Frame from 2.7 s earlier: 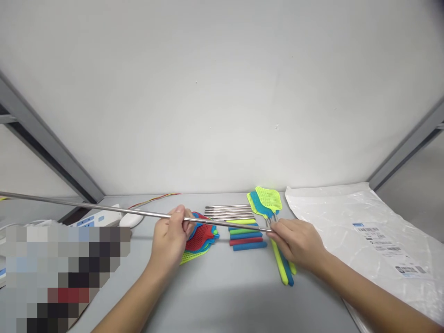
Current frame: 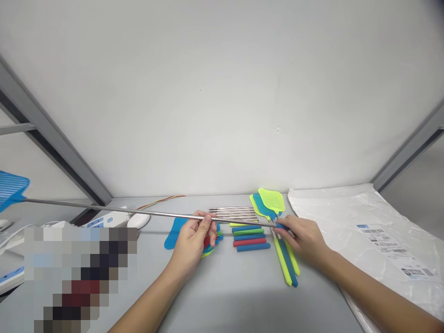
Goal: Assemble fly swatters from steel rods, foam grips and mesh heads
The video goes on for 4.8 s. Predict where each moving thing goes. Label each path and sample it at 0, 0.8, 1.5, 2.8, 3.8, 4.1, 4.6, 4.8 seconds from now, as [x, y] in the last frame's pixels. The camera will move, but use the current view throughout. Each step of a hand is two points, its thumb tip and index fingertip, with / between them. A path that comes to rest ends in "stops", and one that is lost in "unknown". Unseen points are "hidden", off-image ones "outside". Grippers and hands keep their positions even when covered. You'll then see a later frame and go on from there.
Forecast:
blue telescopic fly swatter: [146, 212] [143, 215] [146, 231] [180, 219] [206, 221] [207, 219] [220, 226] [230, 238]
left hand: [212, 214]/[215, 219] [213, 214]/[216, 220] [238, 235]/[240, 235] [209, 215]/[218, 219] [189, 213]/[208, 210] [172, 207]/[190, 207] [210, 216]/[226, 218] [232, 230]/[249, 232]
right hand: [279, 229]/[277, 225] [279, 229]/[278, 227] [269, 241]/[270, 237] [276, 231]/[278, 229] [273, 236]/[274, 232] [275, 233]/[275, 229] [274, 236]/[275, 235] [270, 246]/[270, 244]

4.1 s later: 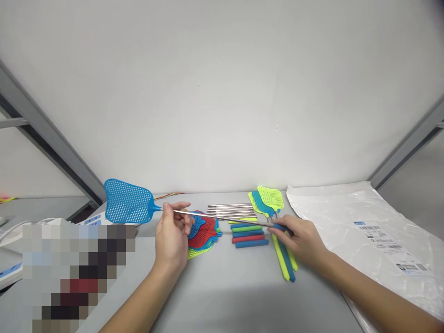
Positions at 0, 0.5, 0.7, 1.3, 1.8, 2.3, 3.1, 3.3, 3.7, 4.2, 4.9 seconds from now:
blue telescopic fly swatter: [206, 216] [220, 223] [230, 234] [246, 212] [240, 226] [250, 234] [254, 228] [253, 234] [254, 224] [285, 199] [283, 217]
left hand: [171, 203]/[189, 203] [209, 213]/[225, 214] [231, 227]/[248, 229] [184, 206]/[197, 204] [203, 206]/[202, 215] [220, 216]/[219, 213] [197, 217]/[207, 195] [214, 240]/[222, 204] [214, 231]/[221, 203] [219, 230]/[223, 203] [227, 236]/[236, 218]
right hand: [274, 230]/[273, 226] [273, 233]/[273, 231] [268, 242]/[269, 240] [279, 225]/[277, 224] [275, 233]/[276, 233] [272, 240]/[274, 236] [277, 230]/[279, 232] [279, 231]/[280, 235] [277, 228]/[280, 231] [284, 212]/[289, 225] [287, 221]/[297, 236]

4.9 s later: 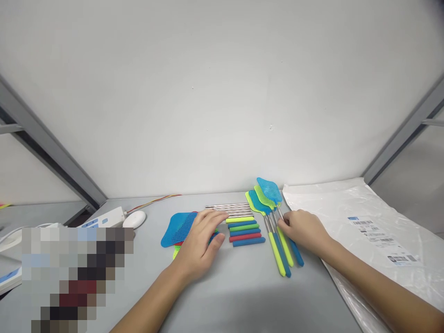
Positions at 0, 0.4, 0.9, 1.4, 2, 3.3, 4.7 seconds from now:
left hand: [223, 235]/[232, 217] [226, 236]/[235, 222] [226, 236]/[235, 223] [227, 237]/[236, 224] [244, 257]/[249, 246] [217, 322]/[216, 275] [214, 323]/[217, 280]
right hand: [282, 219]/[292, 233] [282, 221]/[291, 234] [280, 218]/[290, 234] [280, 218]/[290, 233] [268, 203]/[280, 215] [227, 321]/[228, 274] unknown

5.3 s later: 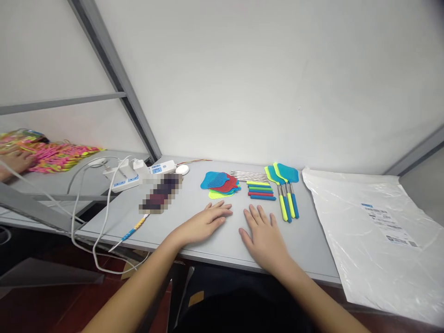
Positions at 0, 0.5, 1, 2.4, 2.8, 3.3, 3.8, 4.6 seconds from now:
blue mesh swatter head: [214, 180] [214, 180] [214, 180] [216, 177] [212, 166] [247, 217] [236, 203] [212, 212]
steel rod: hidden hidden hidden [245, 171] [243, 156] [270, 173] [267, 176] [253, 192]
left hand: [226, 217]/[235, 212] [231, 224]/[240, 215] [230, 201]/[233, 202] [224, 181]/[223, 171] [219, 171]/[217, 158] [256, 233]/[261, 215] [244, 217]/[247, 201] [245, 216]/[244, 198]
right hand: [243, 228]/[245, 210] [241, 231]/[242, 211] [241, 227]/[243, 209] [244, 170]/[245, 172] [243, 157]/[243, 157] [270, 175]/[269, 171] [266, 179]/[265, 177] [257, 193]/[259, 194]

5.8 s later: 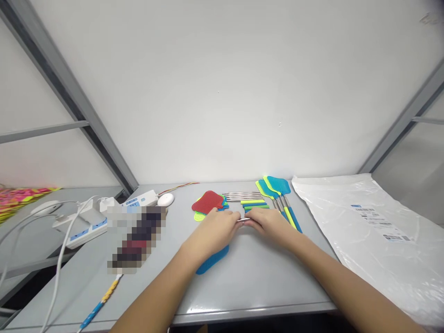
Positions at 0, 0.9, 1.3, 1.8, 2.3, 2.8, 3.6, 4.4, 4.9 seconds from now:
steel rod: [241, 220] [223, 224] [221, 222] [220, 214] [230, 217] [231, 216] [230, 218] [234, 221] [244, 212]
blue foam grip: hidden [257, 221] [255, 223] [256, 212] [257, 216] [258, 215] [257, 218] [260, 218] [269, 209]
left hand: [240, 222]/[235, 228] [235, 224]/[226, 229] [232, 222]/[223, 228] [230, 215]/[222, 221] [240, 220]/[230, 226] [235, 205]/[234, 192] [201, 178]/[223, 192] [217, 186]/[233, 201] [244, 213]/[240, 215]
right hand: [247, 222]/[247, 222] [256, 223]/[255, 221] [252, 223]/[250, 221] [252, 213]/[251, 213] [251, 220]/[252, 218] [250, 219]/[251, 217] [250, 221]/[251, 219] [250, 222]/[253, 219] [260, 213]/[269, 211]

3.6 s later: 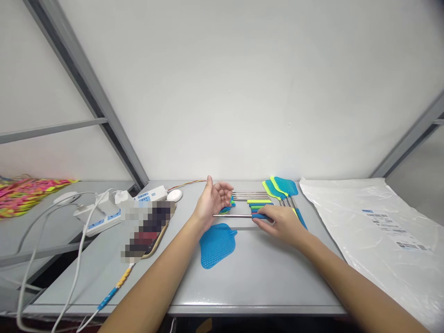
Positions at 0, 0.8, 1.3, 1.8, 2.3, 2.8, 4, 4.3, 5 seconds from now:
steel rod: [237, 216] [241, 218] [251, 211] [248, 193] [242, 192] [245, 196] [245, 197] [246, 197] [256, 211]
blue foam grip: [264, 216] [267, 217] [276, 209] [275, 204] [255, 221] [249, 222] [248, 222] [249, 222] [267, 247]
left hand: [210, 175]/[231, 189] [226, 184]/[241, 199] [252, 211]/[248, 213] [236, 191]/[233, 185] [242, 195]/[251, 197] [247, 197]/[252, 196] [247, 198]/[251, 199] [248, 198]/[251, 199] [257, 206]/[258, 213]
right hand: [257, 220]/[258, 218] [257, 221]/[260, 218] [268, 212]/[276, 211] [267, 204]/[269, 208] [251, 213]/[248, 221] [247, 220]/[252, 226] [255, 230]/[257, 229] [264, 219]/[266, 223] [266, 216]/[267, 216]

